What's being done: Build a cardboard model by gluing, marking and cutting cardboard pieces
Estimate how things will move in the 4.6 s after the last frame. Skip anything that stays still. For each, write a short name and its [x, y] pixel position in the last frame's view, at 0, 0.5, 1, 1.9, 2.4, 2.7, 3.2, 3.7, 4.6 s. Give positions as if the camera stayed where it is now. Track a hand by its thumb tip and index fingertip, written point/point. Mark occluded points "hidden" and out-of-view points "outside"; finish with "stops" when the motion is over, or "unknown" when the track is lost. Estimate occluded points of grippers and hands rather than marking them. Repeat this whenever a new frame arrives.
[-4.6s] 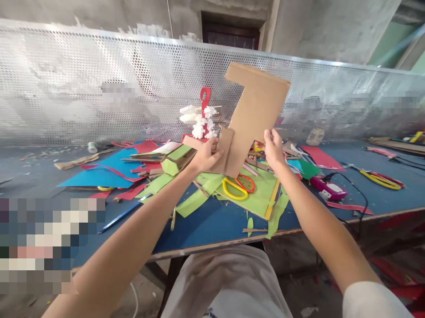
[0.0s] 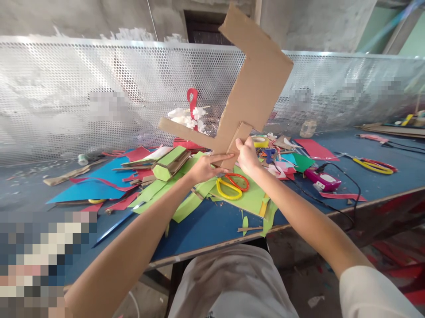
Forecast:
large notched brown cardboard sheet: [250, 90] [265, 90] [256, 100] [261, 103] [251, 107] [249, 104] [238, 91] [218, 103] [248, 106]
small brown cardboard strip: [238, 144] [243, 138] [238, 140] [237, 143] [232, 143] [227, 140] [213, 133] [206, 131] [232, 138]
left hand: [230, 172]/[233, 157] [227, 155]/[216, 145] [235, 157]/[230, 155] [234, 158]/[232, 159] [231, 152]/[229, 154] [222, 151]/[221, 153] [206, 146]/[206, 148] [205, 139]/[205, 143] [228, 153]/[229, 153]
right hand: [234, 136]/[239, 137] [241, 129]/[247, 133] [237, 131]/[242, 133] unknown

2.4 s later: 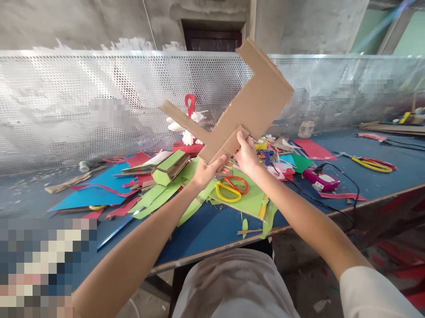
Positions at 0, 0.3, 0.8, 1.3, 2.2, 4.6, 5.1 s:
large notched brown cardboard sheet: [247, 110] [246, 108] [234, 96] [215, 107] [244, 110] [222, 104] [144, 113]
small brown cardboard strip: [230, 146] [225, 143] [211, 137] [204, 135] [229, 141] [230, 150] [225, 161]
left hand: [229, 155]/[227, 157] [221, 154]/[220, 156] [205, 150]/[205, 152] [203, 143]/[204, 147] [226, 156]/[227, 156] unknown
right hand: [238, 129]/[238, 131] [231, 132]/[232, 133] [214, 164]/[215, 164] [218, 165]/[221, 167] [223, 140]/[226, 142] [224, 150]/[223, 143] [220, 157]/[222, 152]

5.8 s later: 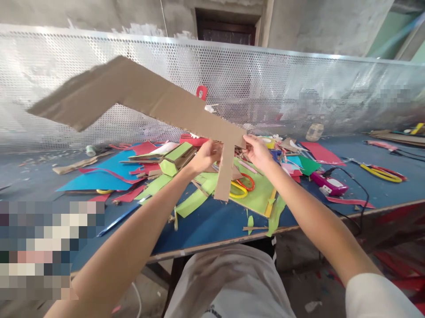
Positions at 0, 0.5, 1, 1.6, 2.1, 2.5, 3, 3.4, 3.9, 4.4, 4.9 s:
large notched brown cardboard sheet: [156, 99] [155, 120] [136, 123] [130, 127] [125, 132] [120, 136] [126, 132] [129, 132] [131, 133] stops
scissors with yellow and orange handles: [239, 185] [239, 185] [239, 185] [234, 185] [232, 167] [231, 159] [229, 159] [232, 159] stops
left hand: [229, 158]/[224, 149] [213, 135]/[210, 140] [205, 133]/[200, 138] [199, 131]/[194, 137] unknown
right hand: [238, 134]/[245, 139] [229, 141]/[234, 146] [230, 172]/[229, 165] [229, 187]/[224, 176] [225, 170]/[226, 164] [222, 155]/[223, 151] [218, 151]/[220, 154] [222, 147]/[219, 153] [222, 145]/[220, 156] [220, 147]/[225, 157] [220, 148]/[227, 157]

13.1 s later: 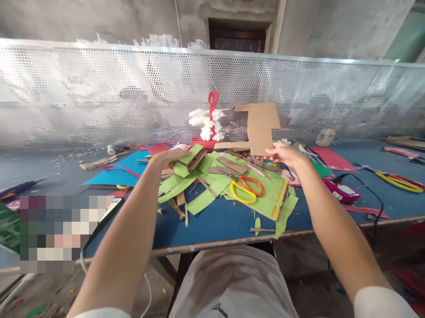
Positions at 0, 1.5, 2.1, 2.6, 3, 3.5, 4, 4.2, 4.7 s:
large notched brown cardboard sheet: [260, 126] [254, 150] [265, 154] stops
small brown cardboard strip: [232, 165] [232, 165] [227, 162] [221, 163] [220, 157] [222, 137] [224, 139] stops
green paper-covered cardboard model: hidden hidden hidden [192, 145] [200, 140] [211, 135] [214, 136] stops
right hand: [264, 153]/[264, 151] [272, 155]/[272, 155] [229, 161]/[226, 159] [228, 166]/[224, 160] [224, 165]/[222, 156] [218, 138]/[224, 134] [225, 137]/[227, 126] [225, 138]/[231, 121] [227, 138]/[233, 120]

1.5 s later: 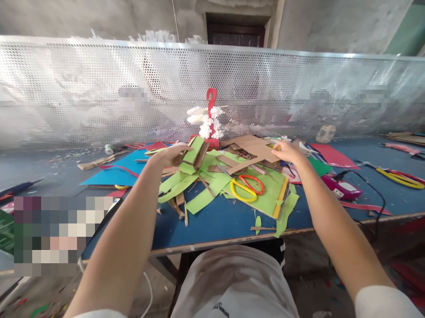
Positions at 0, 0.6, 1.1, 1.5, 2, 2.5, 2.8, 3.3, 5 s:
large notched brown cardboard sheet: [254, 148] [265, 152] stops
small brown cardboard strip: [229, 162] [226, 161] [220, 162] [220, 155] [221, 136] [223, 137] [224, 137] [225, 138] [239, 154]
green paper-covered cardboard model: hidden hidden [191, 144] [199, 139] [210, 133] [212, 134] [213, 135] [215, 135] [189, 156]
right hand: [272, 153]/[272, 153] [228, 159]/[225, 158] [228, 165]/[224, 158] [224, 164]/[222, 154] [217, 136]/[223, 132] [224, 136]/[226, 124] [224, 136]/[230, 119] [226, 137]/[232, 118] [240, 157]/[236, 151]

